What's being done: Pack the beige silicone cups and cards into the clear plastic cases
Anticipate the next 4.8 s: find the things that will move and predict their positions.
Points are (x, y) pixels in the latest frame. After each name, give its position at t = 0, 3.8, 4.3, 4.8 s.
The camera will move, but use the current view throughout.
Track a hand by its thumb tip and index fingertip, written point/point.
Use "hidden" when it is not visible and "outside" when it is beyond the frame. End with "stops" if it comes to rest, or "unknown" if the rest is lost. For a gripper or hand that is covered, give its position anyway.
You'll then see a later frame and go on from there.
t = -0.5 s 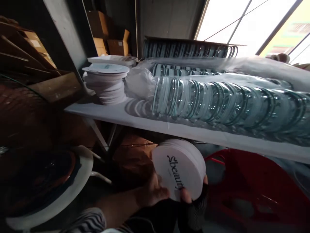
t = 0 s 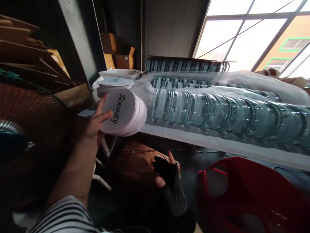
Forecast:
thick stack of white printed cards: (124, 113) hidden hidden (129, 110)

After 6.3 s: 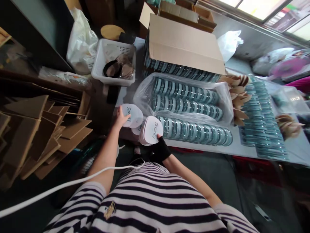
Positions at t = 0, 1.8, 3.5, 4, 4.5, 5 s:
stack of white printed cards: (151, 130) (132, 114) (224, 156) (247, 151) (244, 151) (242, 152)
left hand: (129, 114)/(120, 104) (129, 126)/(128, 121) (222, 139)/(220, 138) (250, 150)/(241, 147) (248, 150)/(238, 146) (244, 151)/(236, 149)
right hand: (157, 133)/(149, 133) (137, 116)/(138, 110) (230, 155)/(224, 151) (253, 152)/(248, 148) (254, 154)/(249, 155) (254, 157)/(242, 152)

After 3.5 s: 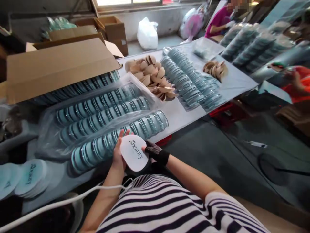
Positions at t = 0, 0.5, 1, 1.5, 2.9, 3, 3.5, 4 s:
stack of white printed cards: (135, 153) (154, 132) (154, 132) (153, 135) (148, 114) (154, 108) stops
white printed oval card: hidden hidden hidden hidden (178, 122) (176, 128) (165, 121) hidden
left hand: (120, 138)/(125, 135) (148, 132)/(149, 130) (151, 132)/(150, 130) (149, 135)/(150, 134) (149, 117)/(146, 113) (152, 112)/(150, 108) (155, 111)/(153, 109) (156, 111)/(152, 109)
right hand: (140, 148)/(139, 144) (160, 129)/(158, 127) (162, 130)/(164, 132) (161, 134)/(158, 133) (181, 129)/(180, 127) (184, 132)/(182, 131) (166, 123)/(167, 124) (163, 127)/(161, 126)

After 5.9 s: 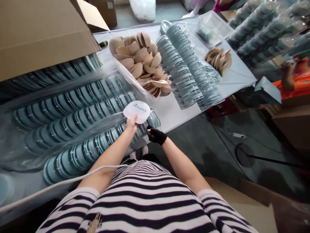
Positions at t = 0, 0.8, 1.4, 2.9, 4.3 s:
stack of white printed cards: (137, 112) (128, 113) (127, 112) (116, 120) (110, 125)
left hand: (137, 114)/(133, 110) (131, 117)/(126, 112) (127, 115)/(123, 111) (117, 123)/(114, 119) (116, 126)/(114, 122)

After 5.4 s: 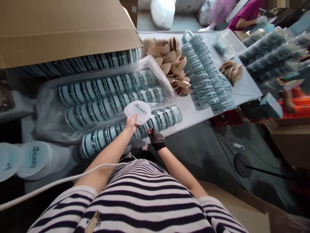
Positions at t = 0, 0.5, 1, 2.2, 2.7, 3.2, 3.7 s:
stack of white printed cards: (138, 112) (138, 111) (131, 113) (129, 114) (119, 115) (116, 117) (114, 116)
white printed oval card: hidden hidden hidden hidden (141, 123) (130, 134) hidden
left hand: (138, 114)/(135, 109) (139, 113)/(135, 109) (134, 115)/(131, 111) (130, 115)/(127, 111) (121, 117)/(119, 114) (115, 117)/(113, 113) (114, 117)/(111, 114)
right hand: (148, 132)/(149, 132) (151, 122)/(151, 120) (154, 125)/(154, 121) (142, 123)/(143, 119) (144, 131)/(146, 126) (129, 141)/(132, 138) unknown

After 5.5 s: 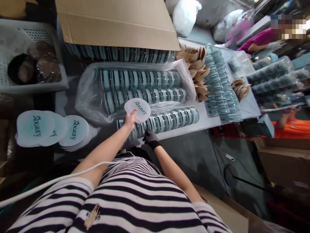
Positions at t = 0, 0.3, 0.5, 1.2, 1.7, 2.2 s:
stack of white printed cards: (138, 110) (138, 110) (140, 111) (128, 110) (127, 110) (131, 113)
white printed oval card: hidden hidden hidden (142, 142) (136, 129) hidden
left hand: (137, 108)/(135, 107) (137, 109)/(135, 108) (139, 110)/(137, 109) (128, 109)/(125, 107) (126, 109)/(125, 107) (131, 112)/(128, 110)
right hand: (145, 134)/(143, 135) (143, 131)/(142, 135) (152, 120)/(152, 117) (145, 148)/(145, 142) (137, 135)/(138, 134) (145, 120)/(145, 116)

